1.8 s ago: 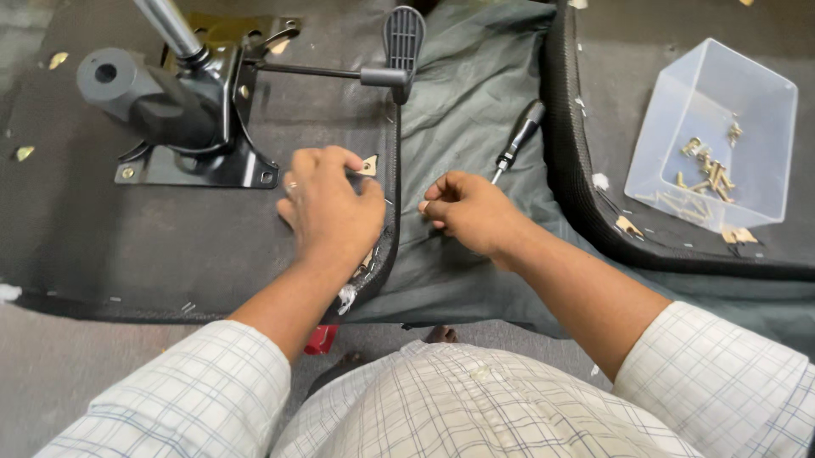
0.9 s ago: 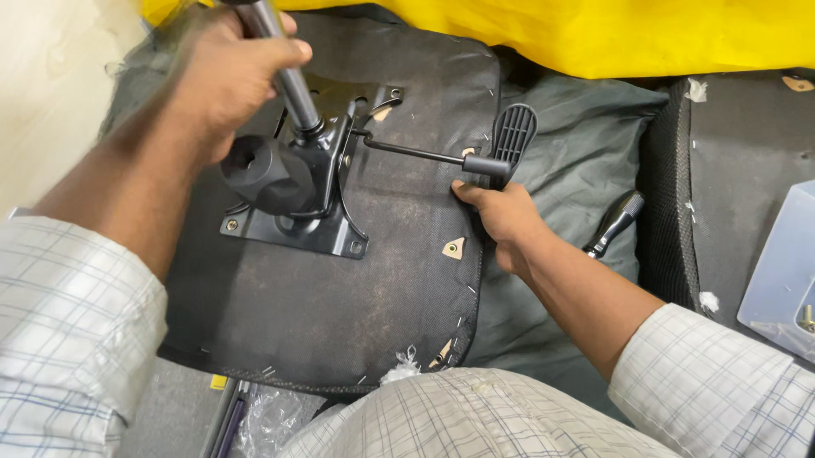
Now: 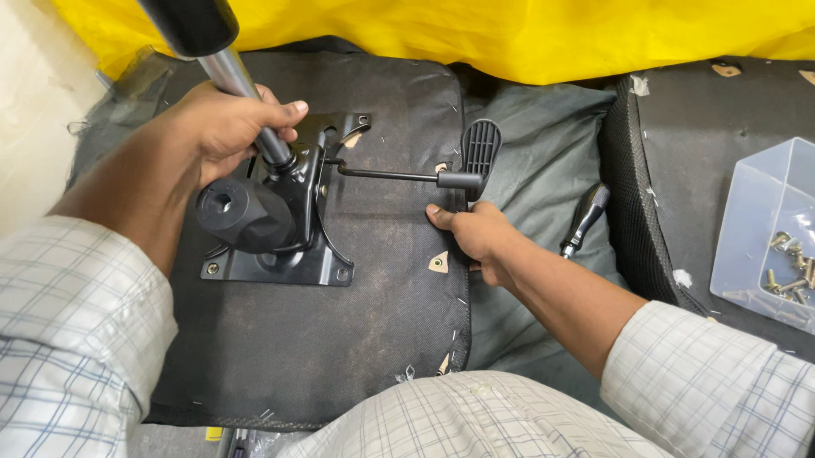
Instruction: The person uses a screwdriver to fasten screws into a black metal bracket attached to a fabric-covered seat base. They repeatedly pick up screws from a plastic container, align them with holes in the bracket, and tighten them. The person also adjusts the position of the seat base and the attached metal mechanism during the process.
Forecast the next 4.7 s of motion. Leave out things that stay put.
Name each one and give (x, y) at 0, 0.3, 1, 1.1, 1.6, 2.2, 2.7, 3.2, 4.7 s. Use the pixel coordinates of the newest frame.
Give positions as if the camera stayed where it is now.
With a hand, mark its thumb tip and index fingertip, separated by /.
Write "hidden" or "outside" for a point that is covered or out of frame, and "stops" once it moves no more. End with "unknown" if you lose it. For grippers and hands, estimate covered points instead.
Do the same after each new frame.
black fabric seat base with metal mechanism: (293, 216) (300, 214) (295, 223) (297, 222) (303, 222) (275, 212) (262, 204) (270, 205) (288, 210)
left hand: (303, 110)/(278, 123) (307, 112)/(284, 120) (339, 126)/(321, 134) (340, 128)/(323, 135) (341, 129)/(318, 140) (265, 124)/(235, 124) (222, 156)/(175, 145) (257, 196)/(183, 166) (237, 206)/(210, 156)
right hand: (429, 209)/(442, 223) (437, 214)/(446, 218) (427, 265)/(431, 272) (427, 270)/(432, 275) (432, 272)/(450, 278) (416, 283)/(429, 285) (422, 215)/(421, 194) (454, 126)/(474, 118) (486, 168)/(522, 186)

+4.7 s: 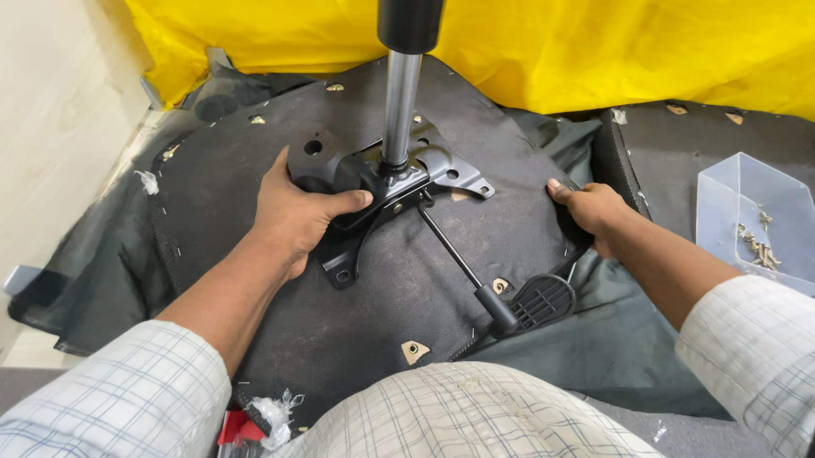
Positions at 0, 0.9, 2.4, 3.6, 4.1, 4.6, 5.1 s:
black fabric seat base with metal mechanism: (376, 216) (395, 207) (364, 163) (369, 151) (370, 147) (375, 151) (364, 156)
left hand: (368, 200)/(335, 157) (374, 187)/(358, 153) (338, 109)/(315, 92) (194, 227)/(185, 233) (184, 281)/(178, 260) (191, 286)/(172, 261) (183, 288)/(173, 270)
right hand: (547, 185)/(569, 204) (579, 231)/(581, 261) (520, 218)/(545, 236) (523, 242)/(522, 238) (522, 242)/(527, 238) (529, 227)/(519, 248) (524, 241)/(525, 253)

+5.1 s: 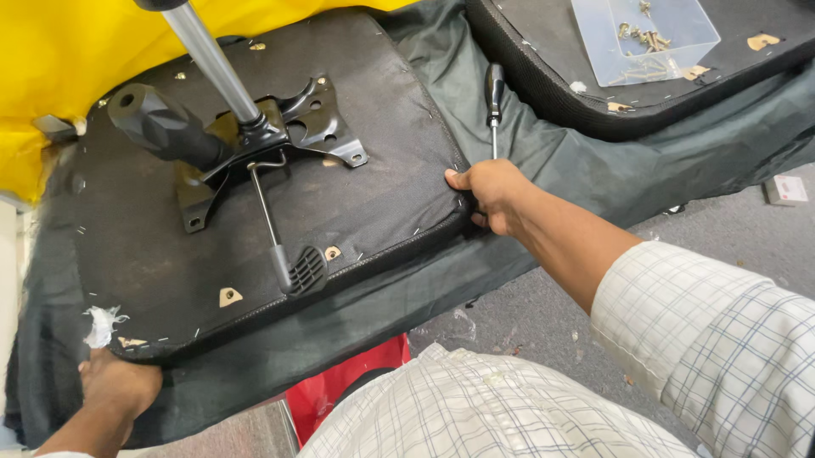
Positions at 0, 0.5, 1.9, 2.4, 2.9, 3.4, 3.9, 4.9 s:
black fabric seat base with metal mechanism: (255, 155) (271, 155) (230, 158) stops
black-handled screwdriver: (494, 116) (494, 116) (494, 116) (494, 116) (494, 116) (494, 116) (475, 73) (448, 106)
left hand: (146, 363)/(129, 350) (150, 349)/(134, 314) (384, 150)/(386, 144) (429, 142)/(429, 138) (465, 136)/(463, 121) (443, 141)/(443, 130) (449, 144)/(448, 142) (427, 166)/(420, 145)
right hand: (448, 172)/(457, 183) (481, 166)/(481, 175) (495, 146)/(493, 154) (492, 127)/(487, 136) (512, 102)/(509, 109) (515, 110)/(511, 107) (571, 25)/(565, 23) (570, 19)/(570, 16)

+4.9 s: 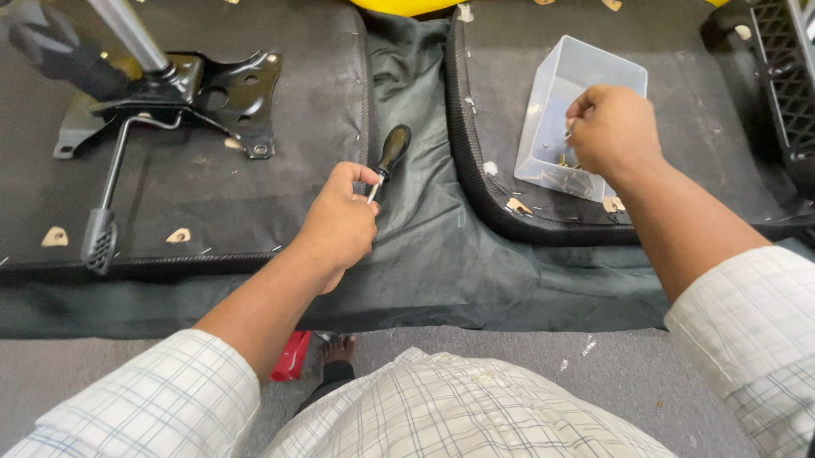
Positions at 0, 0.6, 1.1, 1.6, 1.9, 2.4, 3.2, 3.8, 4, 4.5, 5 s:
black-handled screwdriver: (383, 172) (312, 236) (279, 266) (360, 240) (397, 242) (342, 329) (318, 293) (295, 287) (310, 284) (254, 273) (199, 268)
brass screw: (569, 132) (341, 216) (313, 246) (287, 274) (250, 298) (238, 287) (238, 283) (245, 293) (248, 288) hidden hidden
left hand: (374, 209)/(378, 186) (307, 262)/(307, 249) (269, 290)/(294, 312) (283, 286)/(306, 292) (255, 308)/(254, 290) (241, 302)/(246, 294) (239, 319)/(215, 306) (239, 301)/(243, 315) (249, 297)/(244, 341) (229, 294)/(240, 304) (226, 292)/(226, 281)
right hand: (569, 121)/(571, 118) (352, 210)/(348, 205) (278, 286)/(275, 285) (364, 217)/(405, 182) (393, 212)/(425, 162) (278, 274)/(263, 269) (239, 279)/(240, 266) (244, 297)/(241, 276) (248, 277)/(231, 257) (202, 239)/(182, 150) (179, 237)/(173, 159)

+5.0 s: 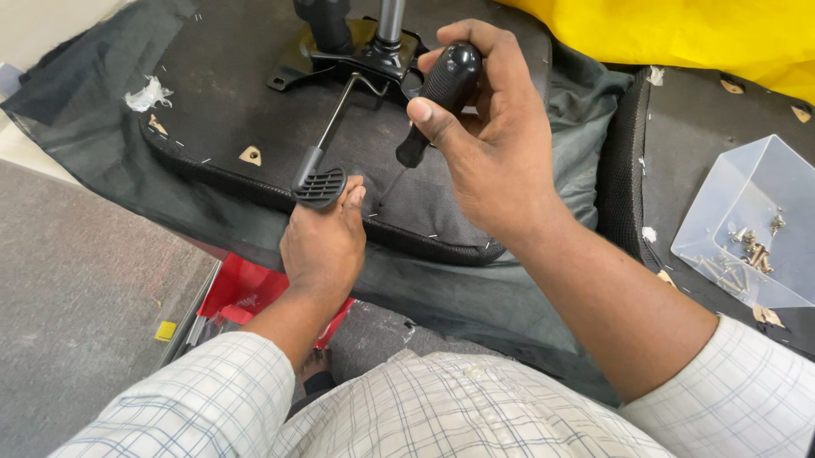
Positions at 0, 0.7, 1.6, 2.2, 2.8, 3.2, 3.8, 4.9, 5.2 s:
black-handled screwdriver: (415, 142) (408, 150) (398, 147) (392, 150) (382, 139) (386, 140) (391, 125) (384, 126) (385, 133)
brass screw: hidden (359, 200) hidden hidden (357, 190) (357, 187) (358, 184) stops
right hand: (407, 111)/(444, 39) (412, 135)/(452, 64) (403, 137)/(439, 53) (384, 141)/(422, 66) (389, 121)/(406, 78) (375, 133)/(410, 97) (414, 94)/(428, 67) (413, 105)/(407, 71) (388, 117)/(413, 91)

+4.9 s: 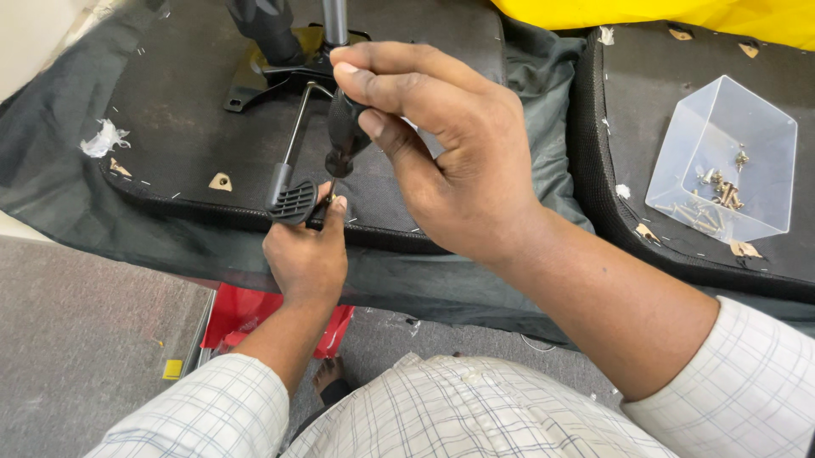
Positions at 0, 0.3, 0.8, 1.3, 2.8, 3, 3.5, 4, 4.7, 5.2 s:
black-handled screwdriver: (341, 148) (344, 154) (357, 149) (340, 150) (348, 160) (335, 164) (324, 152) (327, 139) (357, 133) (348, 144)
brass screw: (330, 198) (332, 198) (333, 203) (335, 201) (340, 218) (341, 226) (323, 225) (337, 213) (356, 198) (358, 212)
left hand: (342, 207)/(327, 193) (345, 200)/(332, 188) (345, 207)/(332, 194) (347, 216)/(329, 195) (254, 198)/(257, 189) (314, 165)/(304, 143) (333, 160)/(307, 97) (342, 144)/(333, 91) (373, 165)/(345, 127) (372, 154)/(352, 116)
right hand: (366, 121)/(352, 89) (344, 137)/(363, 107) (363, 93)/(389, 82) (349, 104)/(359, 74) (332, 127)/(374, 94) (345, 119)/(350, 103) (333, 121)/(316, 104) (325, 99)/(302, 59) (377, 95)/(360, 58) (359, 121)/(362, 106)

